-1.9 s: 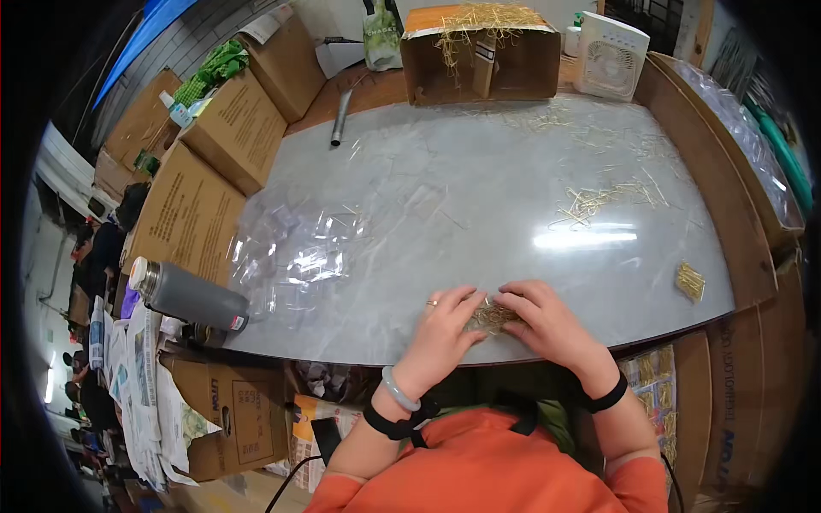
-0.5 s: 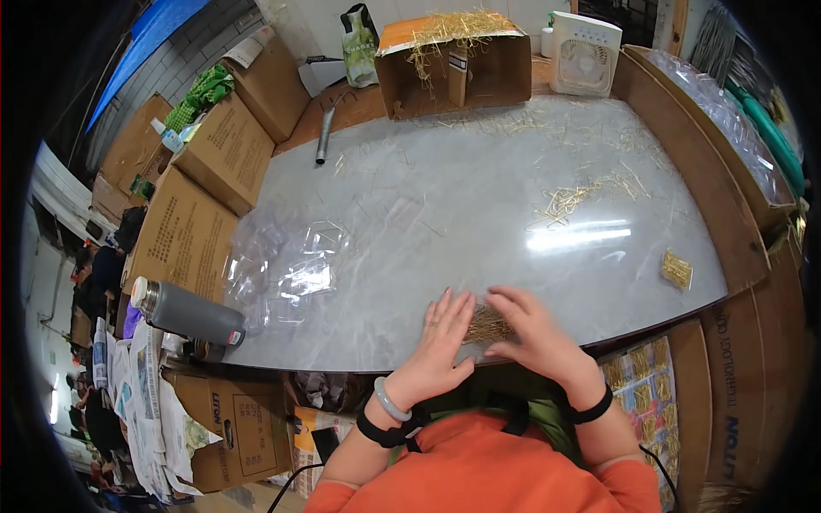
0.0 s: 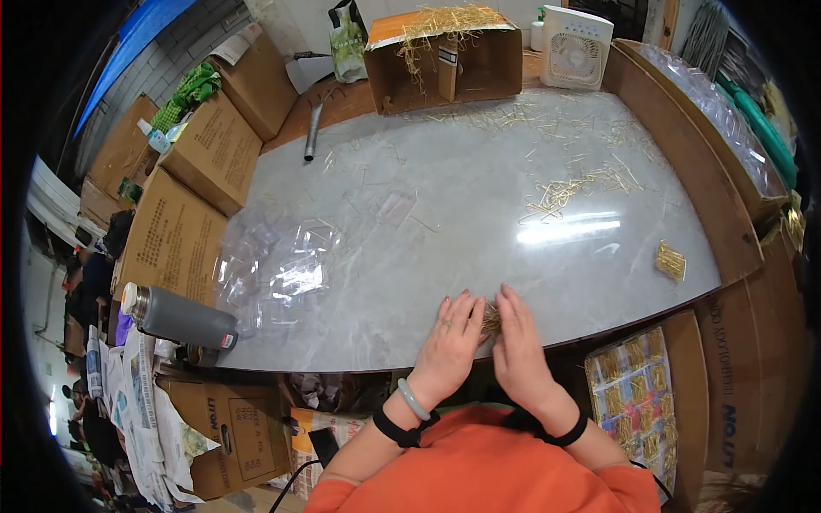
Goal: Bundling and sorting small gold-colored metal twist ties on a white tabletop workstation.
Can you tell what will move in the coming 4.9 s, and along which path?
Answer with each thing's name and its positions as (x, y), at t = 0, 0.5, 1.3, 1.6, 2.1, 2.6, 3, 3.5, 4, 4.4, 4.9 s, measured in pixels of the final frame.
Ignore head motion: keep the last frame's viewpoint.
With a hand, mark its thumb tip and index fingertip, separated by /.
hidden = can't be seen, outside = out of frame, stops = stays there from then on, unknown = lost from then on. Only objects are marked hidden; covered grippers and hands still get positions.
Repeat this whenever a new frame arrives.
bundle of gold twist ties: (491, 321) (481, 320) (473, 322) (478, 319) (468, 322) (449, 329) (453, 330) (456, 323) (473, 310) (485, 300) (481, 303)
small clear plastic tray: (395, 206) (395, 206) (395, 206) (395, 206) (395, 206) (395, 206) (395, 206) (395, 206) (395, 206) (395, 206) (392, 251)
left hand: (480, 335)/(481, 300) (472, 340)/(468, 287) (465, 334)/(463, 290) (464, 335)/(459, 301) (457, 335)/(461, 299) (452, 344)/(435, 301) (431, 341)/(428, 333) (441, 345)/(433, 302) (457, 345)/(450, 304) (393, 243)/(385, 241) (382, 231)/(386, 239)
right hand: (504, 336)/(499, 296) (494, 338)/(484, 288) (480, 336)/(471, 302) (493, 331)/(485, 291) (476, 335)/(473, 294) (478, 337)/(464, 309) (483, 334)/(467, 309) (487, 334)/(472, 301) (480, 343)/(463, 310) (510, 309)/(499, 286) (504, 309)/(494, 288)

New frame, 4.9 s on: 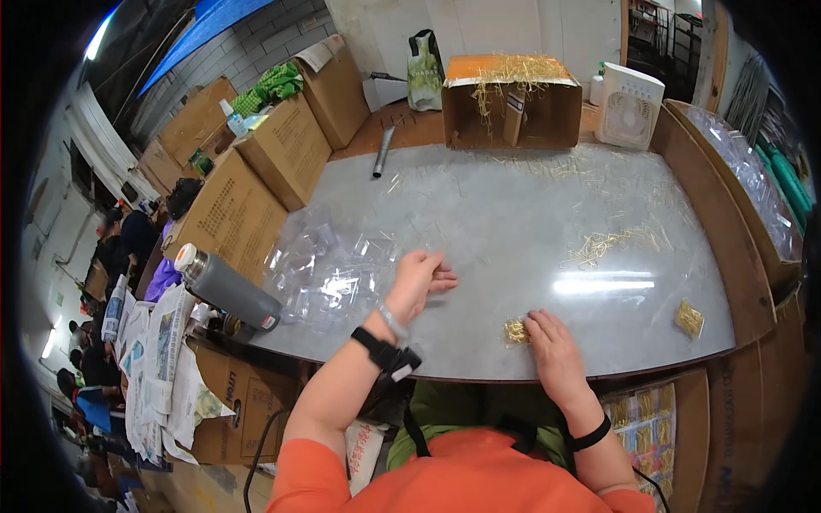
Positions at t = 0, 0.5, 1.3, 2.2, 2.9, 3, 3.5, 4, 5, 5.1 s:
bundle of gold twist ties: (516, 332) (496, 343) (461, 403) (510, 341) (509, 340) (511, 339) (509, 339) (504, 339) (487, 337) (463, 322)
small clear plastic tray: (445, 272) (480, 405) (465, 405) (512, 347) (512, 345) (513, 344) (510, 342) (504, 342) (488, 338) (465, 323)
pile of gold twist ties: (599, 246) (599, 246) (599, 246) (599, 246) (599, 246) (599, 246) (599, 246) (599, 246) (567, 311) (566, 326)
left hand: (439, 253)/(441, 261) (463, 403)/(459, 413) (458, 408)/(461, 413) (507, 364)/(500, 330) (504, 363)/(505, 333) (504, 362)/(505, 334) (502, 361)/(501, 331) (502, 361)/(499, 329) (498, 360)/(490, 327) (479, 342)/(468, 312)
right hand: (535, 341)/(530, 321) (522, 355)/(514, 333) (489, 410)/(478, 387) (533, 364)/(539, 336) (531, 362)/(533, 346) (534, 363)/(539, 342) (526, 351)/(533, 334) (501, 378)/(519, 331) (541, 328)/(552, 290) (537, 345)/(547, 306)

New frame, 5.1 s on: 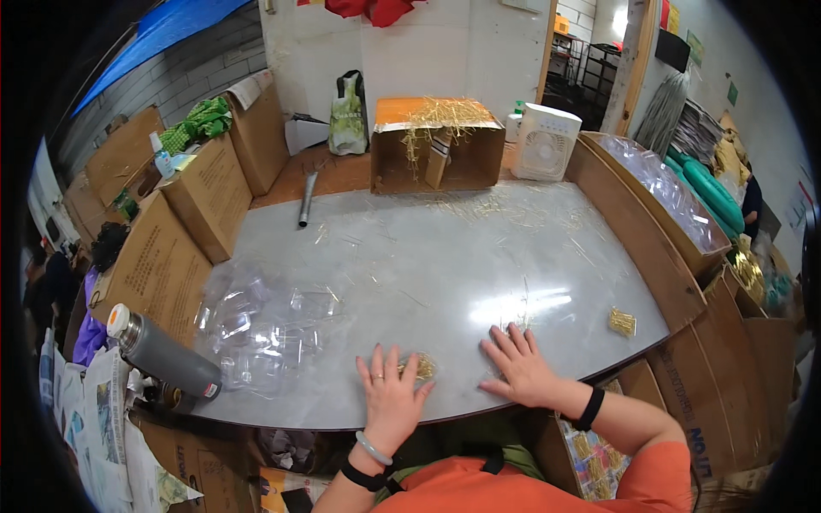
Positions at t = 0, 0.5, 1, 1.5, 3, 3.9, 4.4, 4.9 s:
bundle of gold twist ties: (418, 368) (423, 365) (416, 350) stops
small clear plastic tray: (418, 368) (423, 365) (416, 350) stops
pile of gold twist ties: (509, 353) (480, 357) (473, 368) (476, 365) (470, 385) (470, 383) (465, 380) (447, 389)
left hand: (430, 384)/(414, 356) (416, 382)/(401, 349) (478, 406)/(448, 364) (469, 396)/(467, 359) (461, 400)/(452, 360) (460, 398)/(446, 356) (459, 394)/(456, 354) (440, 403)/(425, 365)
right hand: (485, 376)/(486, 339) (483, 368)/(480, 343) (494, 375)/(495, 352) (502, 375)/(500, 361) (501, 347)/(485, 332) (487, 386)/(469, 365) (468, 394)/(462, 356) (460, 399)/(453, 382)

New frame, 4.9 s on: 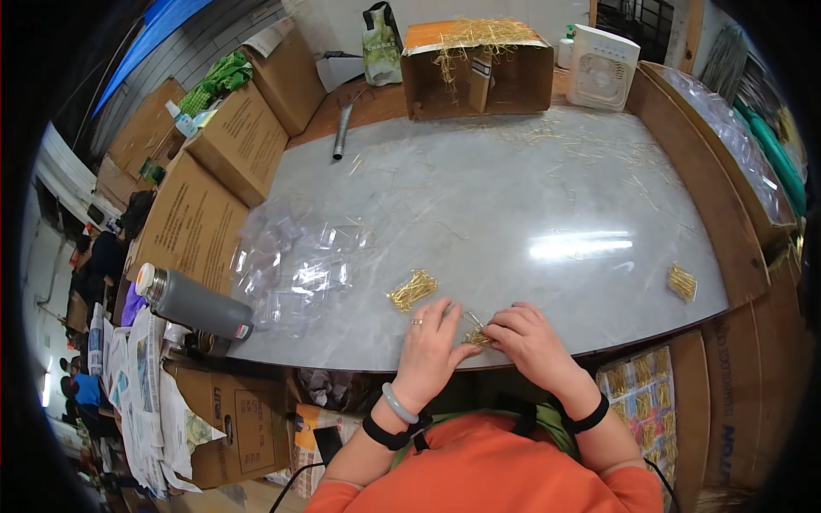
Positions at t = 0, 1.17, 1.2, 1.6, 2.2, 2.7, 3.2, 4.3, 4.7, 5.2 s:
bundle of gold twist ties: (412, 290) (412, 290) (412, 290) (412, 290) (412, 290) (412, 290) (412, 290) (409, 293) (416, 292) (395, 353)
small clear plastic tray: (412, 291) (412, 291) (412, 291) (412, 291) (412, 291) (412, 291) (412, 291) (408, 295) (414, 293) (394, 356)
pile of gold twist ties: (478, 336) (491, 330) (493, 329) (518, 329) (506, 333) (507, 335) (500, 337) (487, 330) stops
left hand: (473, 349)/(460, 306) (483, 351)/(480, 300) (484, 351)/(482, 299) (501, 345)/(509, 309) (478, 345)/(498, 307) (487, 339)/(497, 302) (487, 343)/(495, 305) (393, 302)/(395, 309) (397, 294)/(399, 305) (386, 367)/(391, 367)
right hand: (495, 347)/(488, 327) (498, 346)/(492, 309) (499, 346)/(493, 308) (525, 351)/(537, 301) (534, 319)/(535, 292) (524, 339)/(512, 299) (506, 344)/(502, 304) (502, 343)/(496, 318) stops

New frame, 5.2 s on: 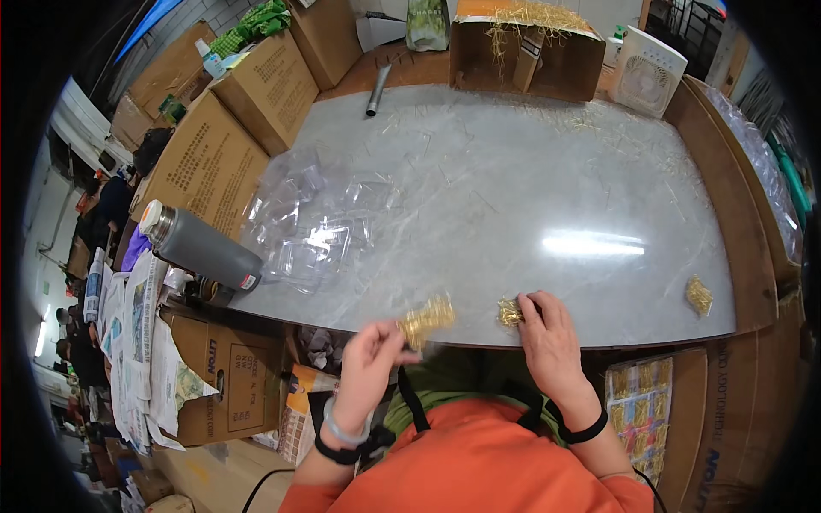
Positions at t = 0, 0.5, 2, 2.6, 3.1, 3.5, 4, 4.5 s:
bundle of gold twist ties: (428, 319) (490, 363) (517, 316) (510, 313) (495, 311) (486, 313) (505, 306) (515, 308)
small clear plastic tray: (427, 322) (487, 370) (518, 320) (509, 317) (494, 314) (485, 319) (504, 310) (515, 310)
left hand: (399, 335)/(405, 336) (463, 357)/(468, 364) (504, 333)/(506, 294) (484, 327)/(501, 296) (492, 332)/(479, 277) (477, 351)/(454, 269) (503, 344)/(496, 283) (510, 345)/(501, 289)
right hand: (526, 326)/(524, 298) (522, 331)/(515, 304) (531, 342)/(550, 307) (514, 332)/(528, 296) (501, 332)/(514, 292) (469, 343)/(490, 296) (500, 328)/(518, 287) (514, 335)/(529, 285)

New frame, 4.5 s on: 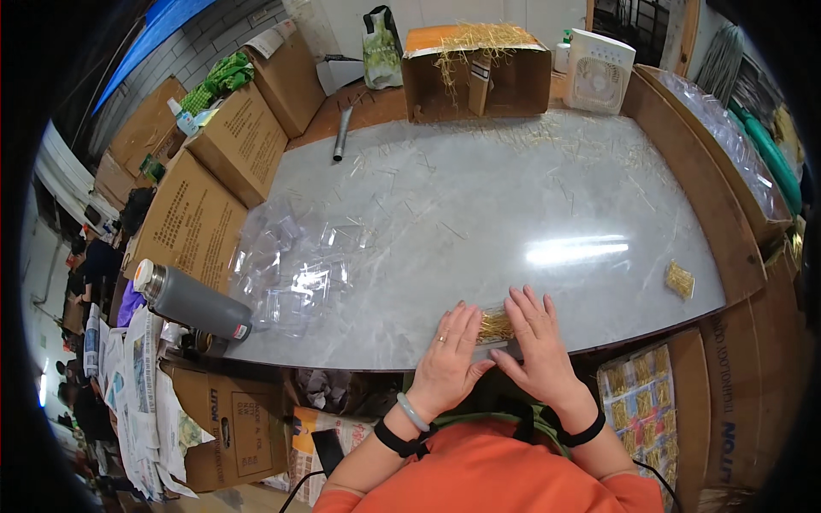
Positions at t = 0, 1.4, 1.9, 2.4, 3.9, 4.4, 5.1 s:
bundle of gold twist ties: (494, 326) (460, 316) (455, 317) (482, 313) (455, 288) stops
small clear plastic tray: (494, 328) (461, 318) (459, 310) (482, 314) (455, 289) stops
few loose gold twist ties: hidden hidden hidden (440, 188) (528, 319) (527, 330) (527, 317)
left hand: (494, 362)/(478, 310) (469, 353)/(461, 293) (498, 360)/(483, 307) (508, 358)/(504, 314) (481, 369)/(472, 345) (508, 350)/(482, 297) (502, 341)/(522, 310)
right hand: (497, 352)/(504, 302) (482, 357)/(499, 306) (489, 364)/(492, 315) (428, 192)/(432, 165) (524, 334)/(529, 303) (545, 337)/(546, 310) (542, 324)/(532, 297)

